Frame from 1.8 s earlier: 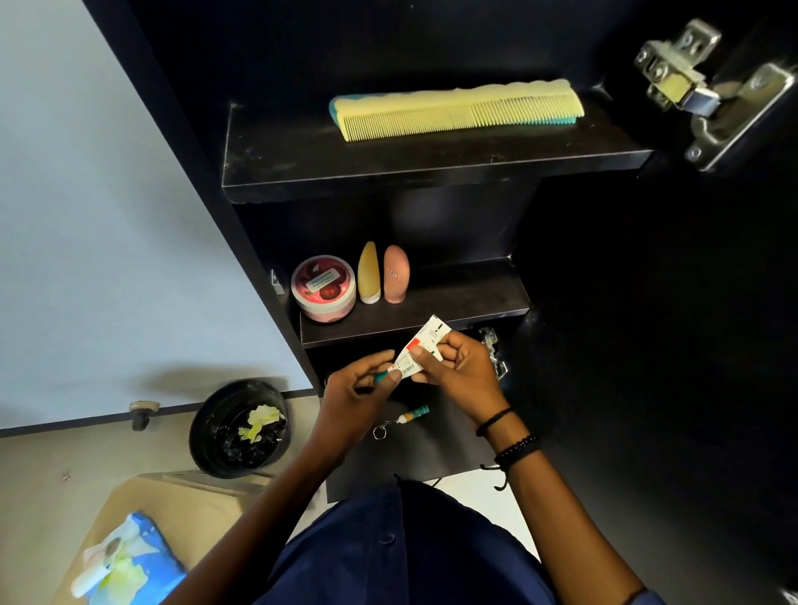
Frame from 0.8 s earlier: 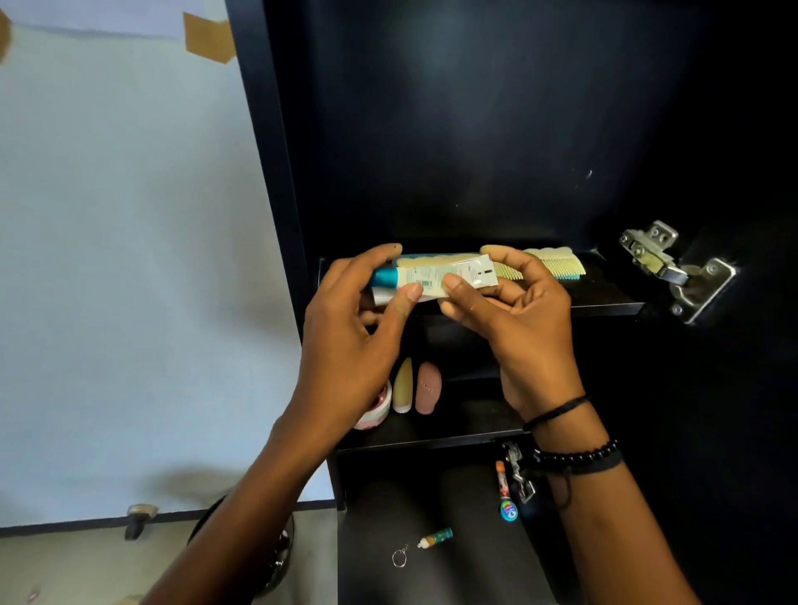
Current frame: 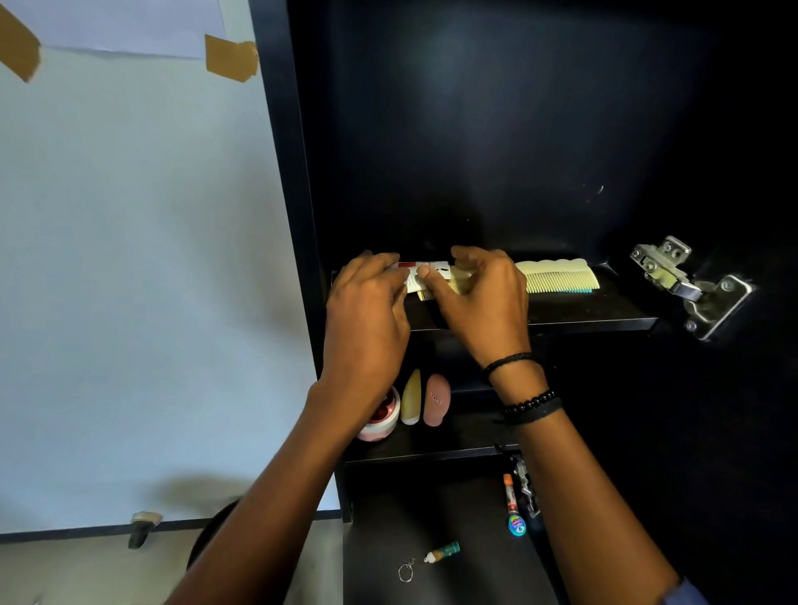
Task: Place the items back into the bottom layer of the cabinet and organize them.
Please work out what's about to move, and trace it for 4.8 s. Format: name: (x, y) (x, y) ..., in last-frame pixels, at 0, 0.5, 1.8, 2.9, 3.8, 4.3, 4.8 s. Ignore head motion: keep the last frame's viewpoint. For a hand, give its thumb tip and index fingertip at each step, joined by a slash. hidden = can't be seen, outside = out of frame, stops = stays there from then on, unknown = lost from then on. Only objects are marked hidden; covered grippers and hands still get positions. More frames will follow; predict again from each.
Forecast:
pair of white ointment tubes, one with a teal cap: (414, 274) (414, 278) (398, 280) stops
small round blue balm tub: (517, 525) (517, 525) (518, 525) (446, 505) (434, 503) (437, 464) (464, 427)
lip balm stick with orange cap: (510, 492) (510, 492) (510, 492) (514, 476) (469, 488) (481, 446) (478, 422)
left hand: (399, 289)/(405, 267) (416, 300)/(424, 273) (463, 543)/(457, 515) (442, 516)/(445, 504) (441, 527)/(432, 492) (447, 482)/(435, 443) (455, 476)/(425, 410)
right hand: (421, 264)/(451, 248) (458, 281)/(467, 263) (515, 542)/(513, 521) (512, 511)/(507, 489) (468, 522)/(470, 487) (457, 454)/(456, 457) (452, 433)/(468, 430)

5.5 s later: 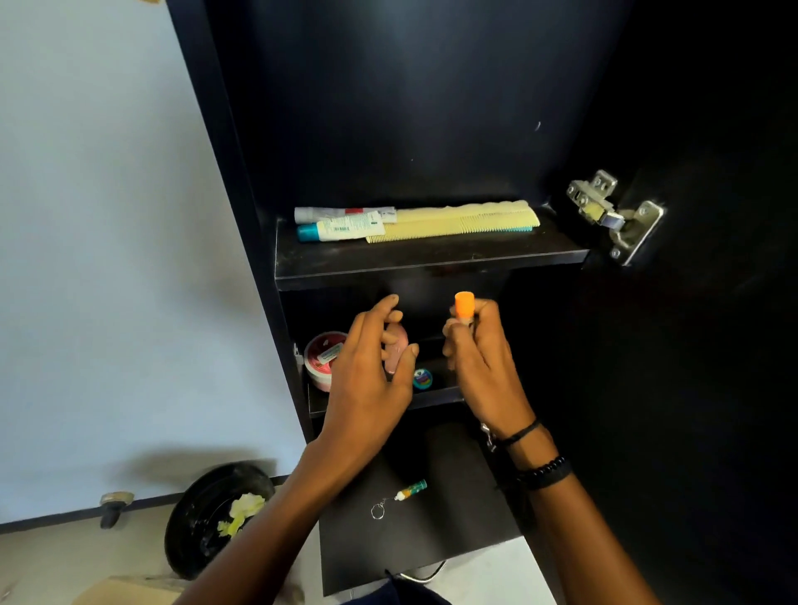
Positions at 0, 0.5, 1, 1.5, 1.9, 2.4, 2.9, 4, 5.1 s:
lip balm stick with orange cap: (465, 312) (487, 92) outside outside outside outside outside outside hidden
left hand: (415, 346)/(396, 295) (408, 114)/(398, 18) outside outside outside outside outside (359, 193)/(357, 112) (363, 524)/(366, 489)
right hand: (449, 319)/(450, 316) (471, 73)/(490, 41) outside outside outside outside outside (401, 172)/(404, 115) (422, 514)/(425, 487)

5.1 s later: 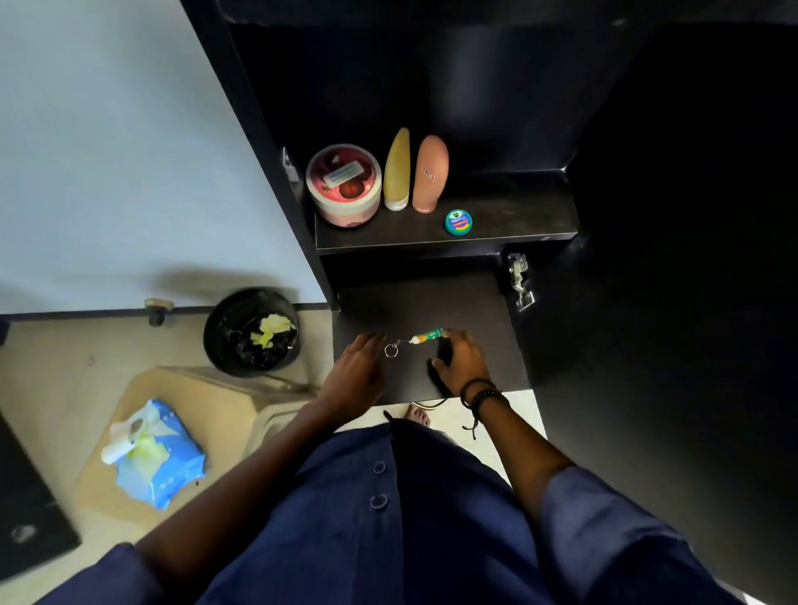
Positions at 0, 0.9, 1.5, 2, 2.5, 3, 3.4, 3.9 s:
green and orange inhaler keychain: (425, 337) (401, 315) (374, 239) (372, 54) outside outside outside hidden
left hand: (375, 365)/(380, 332) (395, 328)/(393, 301) (380, 240)/(381, 215) (374, 89)/outside (286, 10)/outside (294, 55)/outside (331, 193)/(358, 98) (503, 432)/(503, 390)
right hand: (436, 360)/(442, 336) (405, 335)/(402, 321) (398, 267)/(392, 246) (409, 105)/(418, 47) outside outside (477, 103)/(513, 50) (502, 458)/(511, 462)

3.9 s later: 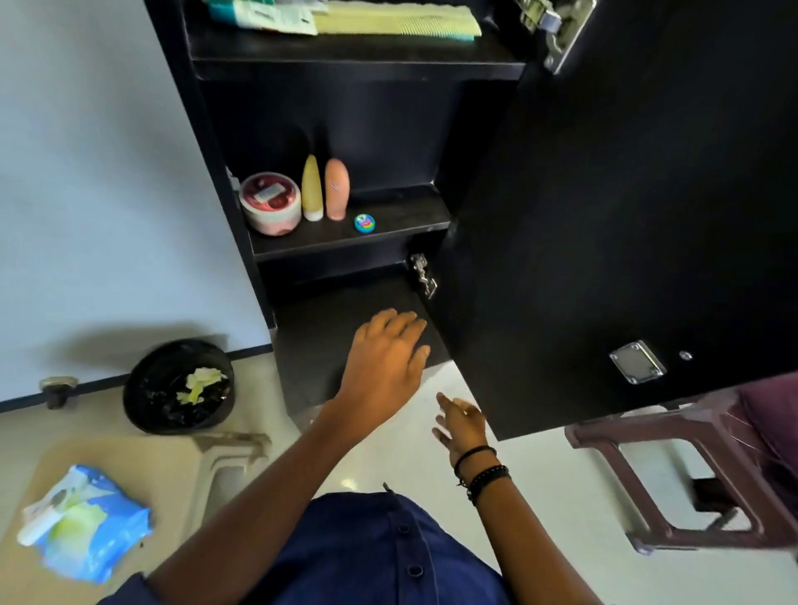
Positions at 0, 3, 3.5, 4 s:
black mirrored cabinet door: (630, 237) (337, 110) (342, 97) (318, 99)
left hand: (422, 345)/(418, 323) (246, 284)/(212, 262) (235, 258)/(202, 258) (186, 225)/(160, 228)

